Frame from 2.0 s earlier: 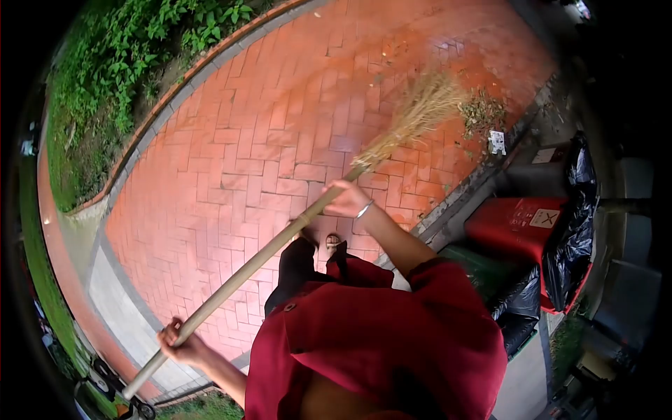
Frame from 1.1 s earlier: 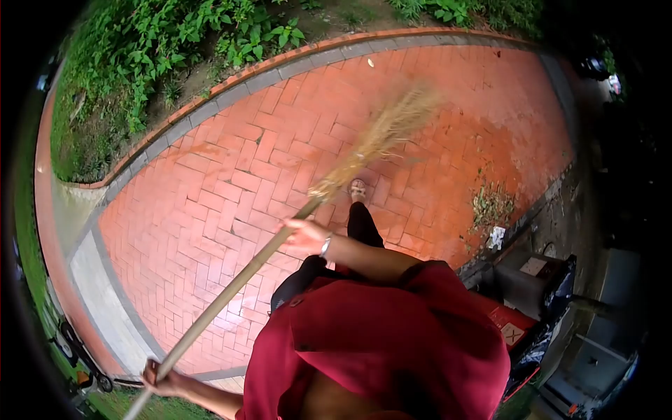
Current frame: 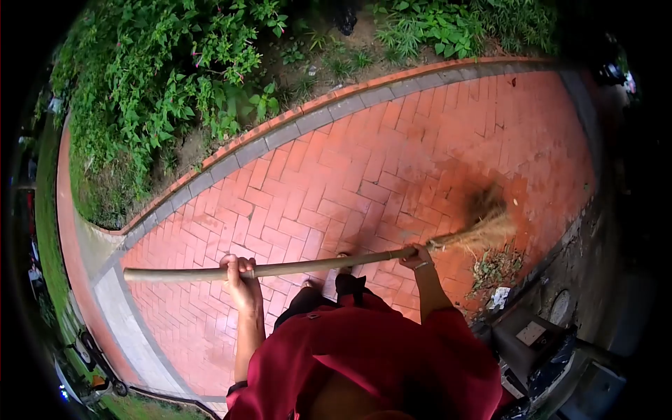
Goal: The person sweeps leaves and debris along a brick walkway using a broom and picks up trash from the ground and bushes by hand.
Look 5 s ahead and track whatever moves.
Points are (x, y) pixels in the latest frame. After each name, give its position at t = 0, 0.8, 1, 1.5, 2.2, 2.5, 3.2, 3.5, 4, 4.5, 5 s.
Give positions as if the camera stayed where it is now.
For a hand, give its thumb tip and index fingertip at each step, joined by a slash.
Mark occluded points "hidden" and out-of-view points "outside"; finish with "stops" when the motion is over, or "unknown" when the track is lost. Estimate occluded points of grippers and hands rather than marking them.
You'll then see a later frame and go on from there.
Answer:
straw broom with bamboo handle: (362, 259) (327, 96) (335, 54) (375, 16) (365, 34) (389, 51) (393, 52) (392, 53) (369, 37) (384, 35) (398, 32)
black plastic bag: (345, 18) (345, 18) (345, 18) (345, 18) (345, 18) (341, 14) (336, 18) (343, 9) outside outside (521, 41)
left hand: (230, 260)/(232, 263) (185, 116)/(188, 119) (225, 50)/(229, 51) outside outside (295, 6)/(296, 7) (295, 5)/(296, 7) (299, 3)/(298, 7) outside outside outside
right hand: (412, 242)/(412, 244) (380, 100)/(379, 102) (397, 65)/(395, 66) (408, 34)/(408, 38) (359, 18)/(360, 17) (353, 15)/(357, 15) (350, 16)/(354, 18) (352, 12)/(357, 17) outside outside (542, 62)/(541, 66)

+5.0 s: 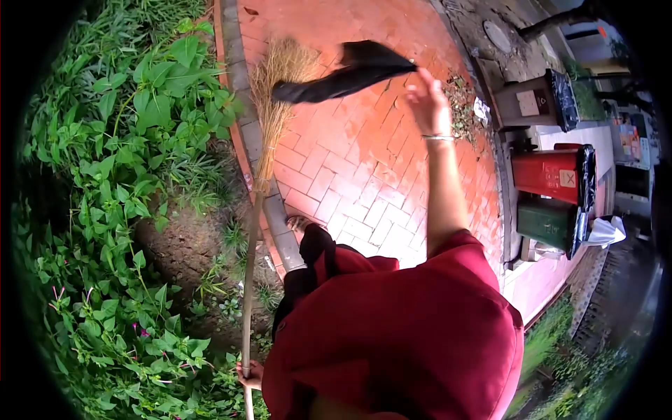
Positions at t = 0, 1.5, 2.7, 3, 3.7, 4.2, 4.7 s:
straw broom with bamboo handle: (252, 241) (314, 357) (276, 175) (324, 197) (530, 286) (507, 291) (433, 185)
black plastic bag: (352, 73) (441, 162) hidden hidden hidden hidden hidden
left hand: (238, 373)/(235, 368) outside (253, 392)/(271, 386) (342, 378)/(340, 370) (638, 313)/(637, 310) (608, 299)/(606, 294) (487, 285)/(488, 282)
right hand: (433, 82)/(418, 73) (299, 302)/(299, 305) (291, 94)/(296, 95) (306, 101)/(309, 105) (521, 291)/(523, 287) (469, 286)/(471, 283) (373, 127)/(379, 131)

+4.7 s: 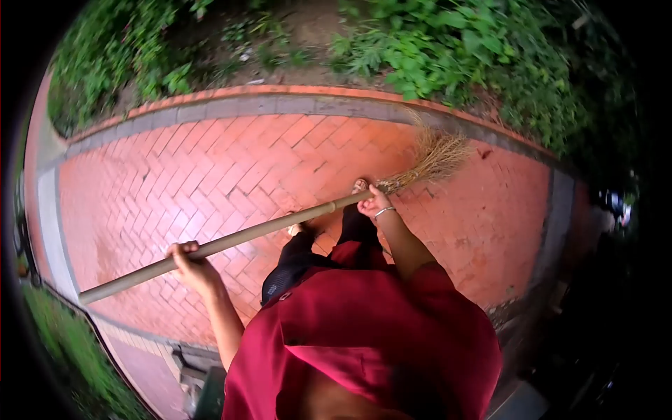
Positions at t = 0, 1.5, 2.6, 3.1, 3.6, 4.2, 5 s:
straw broom with bamboo handle: (310, 214) (537, 121) (584, 153) (587, 146) (594, 147) (595, 177) (601, 162)
left hand: (176, 248)/(179, 250) (553, 54)/(552, 56) (606, 98)/(604, 98) (607, 108)/(607, 109) (615, 126)/(614, 128) (611, 151)/(611, 151) (618, 143)/(618, 144)
right hand: (372, 185)/(367, 191) (518, 145)/(517, 143) (573, 156)/(572, 154) (571, 152)/(570, 149) (581, 148)/(580, 146) (578, 197)/(577, 196) (587, 164)/(587, 162)

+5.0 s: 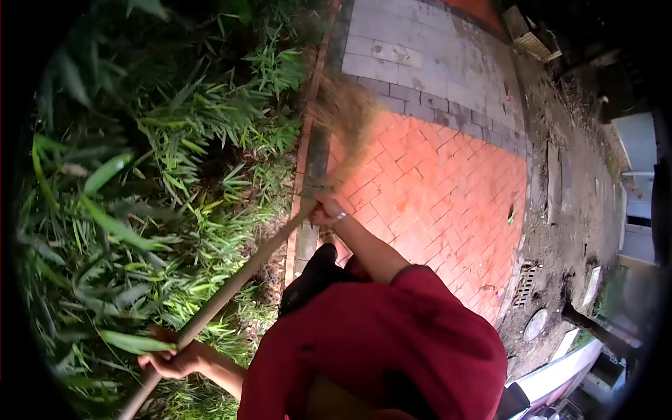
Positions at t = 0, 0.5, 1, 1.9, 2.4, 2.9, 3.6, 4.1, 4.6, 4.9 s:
straw broom with bamboo handle: (289, 228) (382, 175) (348, 89) (367, 2) outside outside outside outside outside outside
left hand: (148, 355)/(156, 357) (217, 196)/(213, 192) (214, 402)/(188, 370) (230, 10)/(240, 15) outside outside outside outside outside outside
right hand: (313, 193)/(308, 200) (420, 171)/(413, 173) (338, 98)/(334, 103) (366, 10)/(365, 13) (404, 3)/(400, 4) outside outside outside outside outside

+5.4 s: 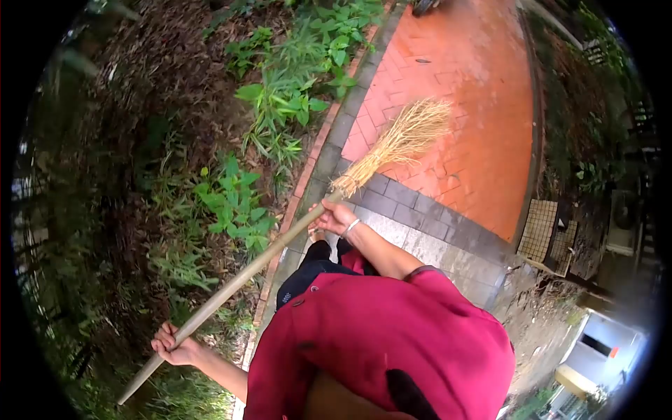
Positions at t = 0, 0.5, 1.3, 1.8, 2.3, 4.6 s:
straw broom with bamboo handle: (297, 228) (377, 45) (434, 157) (413, 145) (426, 231) (563, 317)
left hand: (157, 341)/(166, 350) (164, 139)/(183, 131) (426, 50)/(425, 48) (155, 85)/(151, 77) outside (596, 325)/(595, 326)
right hand: (324, 200)/(317, 204) (374, 49)/(370, 52) (445, 218)/(442, 217) (416, 139)/(409, 140) (396, 203)/(391, 204) (552, 308)/(551, 307)

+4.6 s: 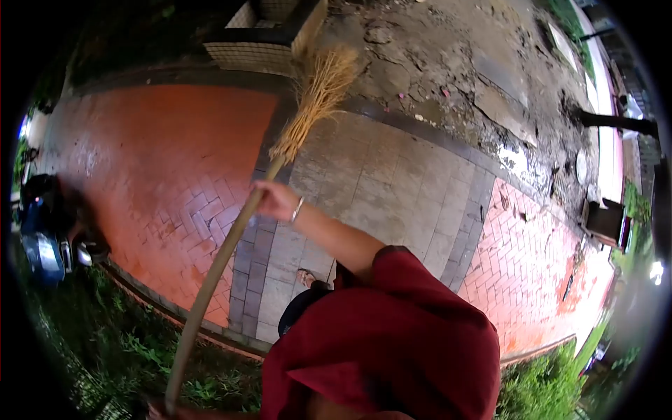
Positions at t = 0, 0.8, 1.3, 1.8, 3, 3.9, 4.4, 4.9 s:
straw broom with bamboo handle: (244, 217) (386, 299) hidden hidden (575, 242) (596, 207) (584, 227) (585, 232)
left hand: (151, 416)/(157, 419) (224, 349)/(216, 339) unknown
right hand: (269, 174)/(268, 176) (409, 276)/(406, 277) unknown

